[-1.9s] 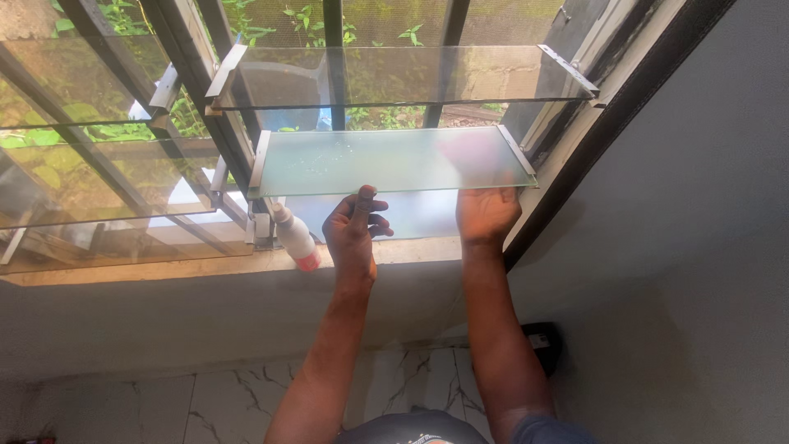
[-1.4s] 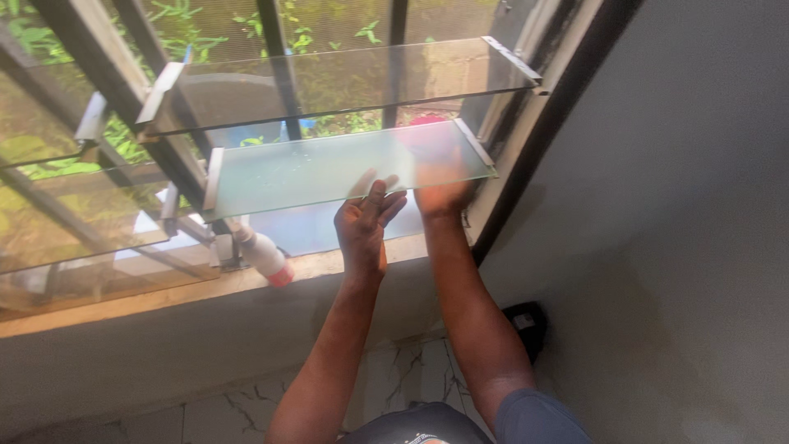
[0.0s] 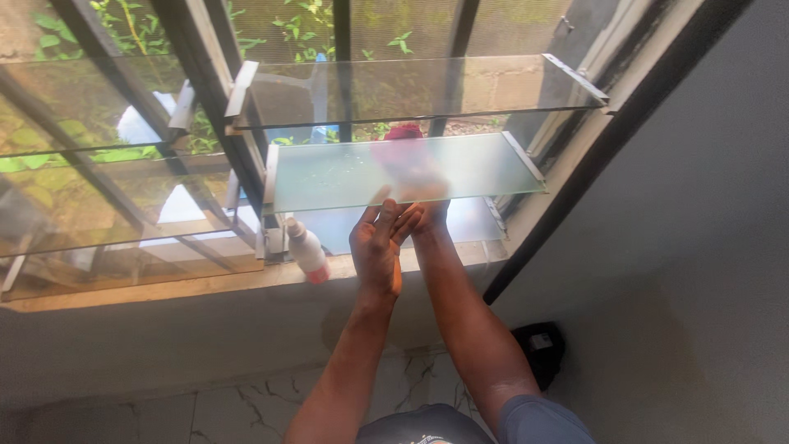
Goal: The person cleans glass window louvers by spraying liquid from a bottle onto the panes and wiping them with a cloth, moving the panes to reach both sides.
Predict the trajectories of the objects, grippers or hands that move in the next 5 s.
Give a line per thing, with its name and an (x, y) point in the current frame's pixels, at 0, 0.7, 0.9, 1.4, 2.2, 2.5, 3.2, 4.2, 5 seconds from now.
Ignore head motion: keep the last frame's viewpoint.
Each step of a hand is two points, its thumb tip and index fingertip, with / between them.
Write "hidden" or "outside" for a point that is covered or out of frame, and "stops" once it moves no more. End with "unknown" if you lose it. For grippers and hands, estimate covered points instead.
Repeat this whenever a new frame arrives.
red cleaning cloth: (401, 146) (328, 157) (308, 158) (310, 167) (307, 187) (319, 198) (384, 203) (450, 185) (440, 179)
left hand: (390, 203)/(394, 189) (352, 206)/(367, 199) (346, 205)/(362, 205) (350, 203)/(369, 215) (372, 223)/(391, 236) (430, 273)/(438, 281) (386, 244)/(395, 245) (249, 243)/(259, 243) (265, 250)/(289, 260)
right hand: (428, 158)/(411, 139) (352, 159)/(320, 157) (338, 163)/(316, 153) (345, 174)/(326, 174) (348, 182)/(337, 187) (352, 203)/(334, 186) (420, 218)/(373, 189) (467, 184)/(450, 165) (452, 178)/(443, 159)

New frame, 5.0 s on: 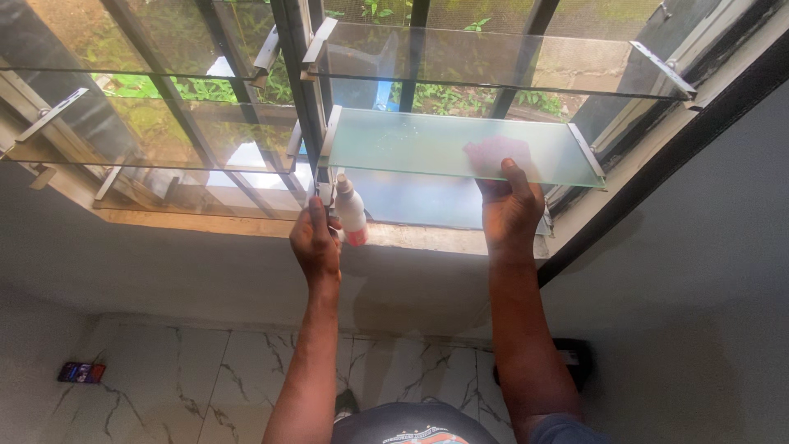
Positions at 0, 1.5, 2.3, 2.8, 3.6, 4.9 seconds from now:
red cleaning cloth: (496, 160) (394, 146) (378, 133) (366, 151) (404, 136) (481, 161)
left hand: (314, 201)/(334, 216) (392, 178)/(403, 197) (393, 176)/(402, 208) (389, 176)/(400, 209) (391, 179)/(402, 201) (365, 221)/(317, 218)
right hand: (509, 160)/(503, 141) (412, 171)/(400, 133) (408, 143)/(388, 113) (397, 148)/(365, 136) (442, 142)/(412, 122) (487, 188)/(497, 147)

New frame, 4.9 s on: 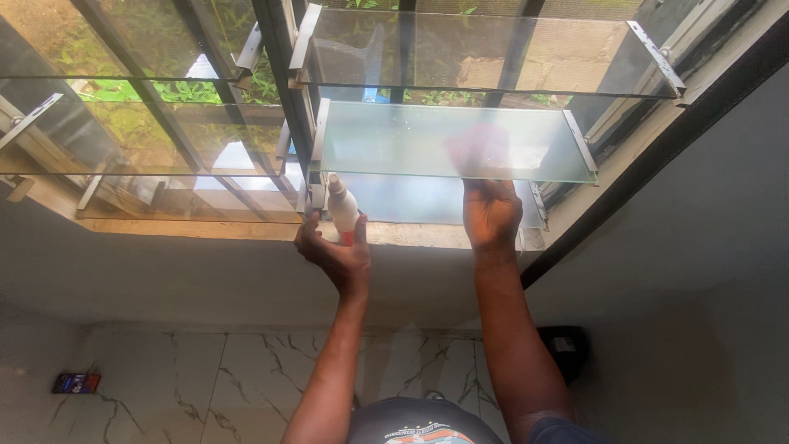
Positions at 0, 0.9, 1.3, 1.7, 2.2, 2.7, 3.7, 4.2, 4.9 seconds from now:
red cleaning cloth: (478, 150) (353, 177) (517, 161) (511, 169) (499, 161) (362, 155) (460, 134) (365, 140) (390, 145)
white spray bottle with red base: (344, 211) (311, 263) (311, 267) (369, 245) (406, 224) (324, 240) (347, 242) (343, 244) (342, 247)
left hand: (363, 217)/(314, 216) (339, 248)/(301, 251) (340, 254)/(303, 254) (398, 238)/(365, 231) (440, 221)/(404, 204) (353, 226)/(315, 226) (375, 234)/(340, 227) (370, 236)/(338, 228) (369, 239)/(338, 232)
right hand: (486, 178)/(494, 136) (380, 192)/(359, 162) (524, 188)/(538, 156) (519, 194)/(528, 156) (502, 185)/(507, 151) (377, 178)/(362, 144) (442, 140)/(435, 130) (359, 170)/(335, 147) (394, 176)/(359, 154)

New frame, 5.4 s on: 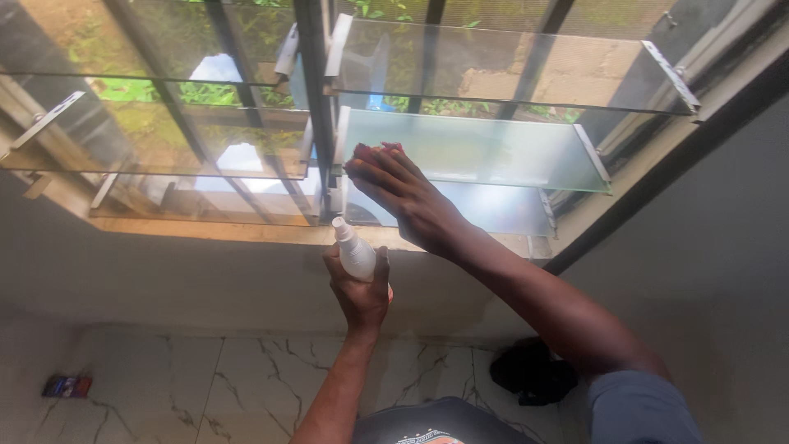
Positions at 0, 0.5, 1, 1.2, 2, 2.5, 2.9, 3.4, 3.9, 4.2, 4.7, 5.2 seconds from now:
red cleaning cloth: (376, 154) (552, 169) (562, 169) (508, 166) (564, 158) (541, 151) (582, 126) (572, 126) (579, 151) (518, 147) (560, 145) (506, 136)
white spray bottle with red base: (357, 257) (445, 248) (462, 253) (447, 251) (439, 251) (447, 248) (475, 239) (479, 249) (471, 247) (461, 248) (437, 248) (431, 259)
left hand: (386, 250)/(351, 242) (473, 251)/(443, 230) (491, 255)/(460, 234) (478, 253)/(447, 233) (470, 252)/(440, 232) (477, 251)/(446, 227) (505, 247)/(474, 221) (510, 256)/(480, 232) (501, 257)/(476, 233) (492, 252)/(462, 228) (467, 252)/(439, 233) (458, 263)/(429, 242)
right hand: (389, 197)/(353, 176) (555, 196)/(529, 174) (548, 208)/(551, 177) (492, 206)/(496, 179) (562, 173)/(549, 148) (561, 173)/(522, 150) (589, 140)/(570, 119) (571, 126)/(562, 140) (595, 159)/(576, 150) (532, 173)/(497, 151) (576, 163)/(553, 142) (531, 167)/(484, 139)

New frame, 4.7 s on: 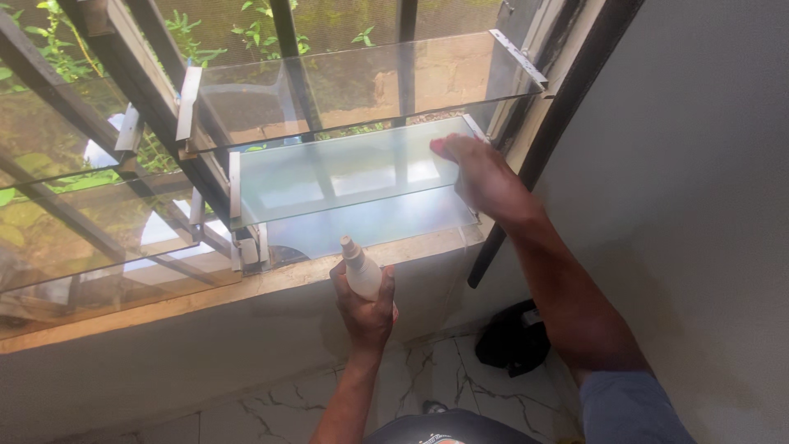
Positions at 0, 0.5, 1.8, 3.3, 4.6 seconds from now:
red cleaning cloth: (444, 146) (395, 150) (316, 148) (270, 208) (385, 180)
white spray bottle with red base: (362, 274) (363, 285) (298, 321) (330, 310) (317, 299)
left hand: (391, 270)/(362, 258) (389, 281)/(357, 269) (324, 314)/(295, 307) (357, 302)/(324, 296) (340, 280)/(302, 287)
right hand: (462, 158)/(438, 144) (427, 172)/(376, 158) (304, 171)/(274, 159) (286, 242)/(243, 238) (399, 205)/(353, 190)

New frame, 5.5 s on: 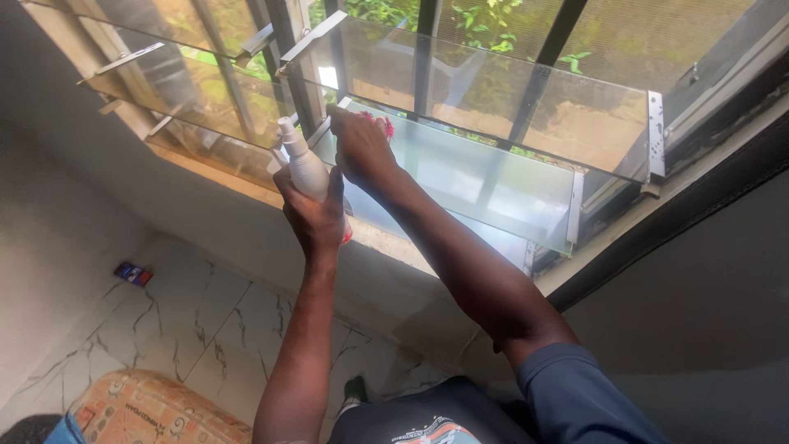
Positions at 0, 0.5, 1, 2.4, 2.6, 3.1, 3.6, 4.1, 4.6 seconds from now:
red cleaning cloth: (378, 125) (373, 126) (366, 131) (355, 131) (358, 134) (373, 130) (378, 110) (323, 130) (330, 142)
white spray bottle with red base: (311, 174) (314, 176) (315, 172) (301, 174) (287, 180) (280, 188) (281, 197) (275, 201) (284, 201)
left hand: (341, 170)/(301, 167) (343, 168)/(302, 173) (345, 162)/(303, 170) (330, 166)/(292, 169) (318, 172)/(282, 170) (307, 187)/(282, 177) (304, 199)/(285, 183) (298, 199)/(282, 191) (302, 206)/(286, 191)
right hand: (349, 140)/(334, 123) (341, 141)/(332, 134) (331, 149)/(323, 138) (326, 162)/(308, 148) (340, 165)/(318, 159) (347, 130)/(336, 122) (343, 111)/(334, 109) (301, 145)/(287, 133) (313, 179)/(297, 152)

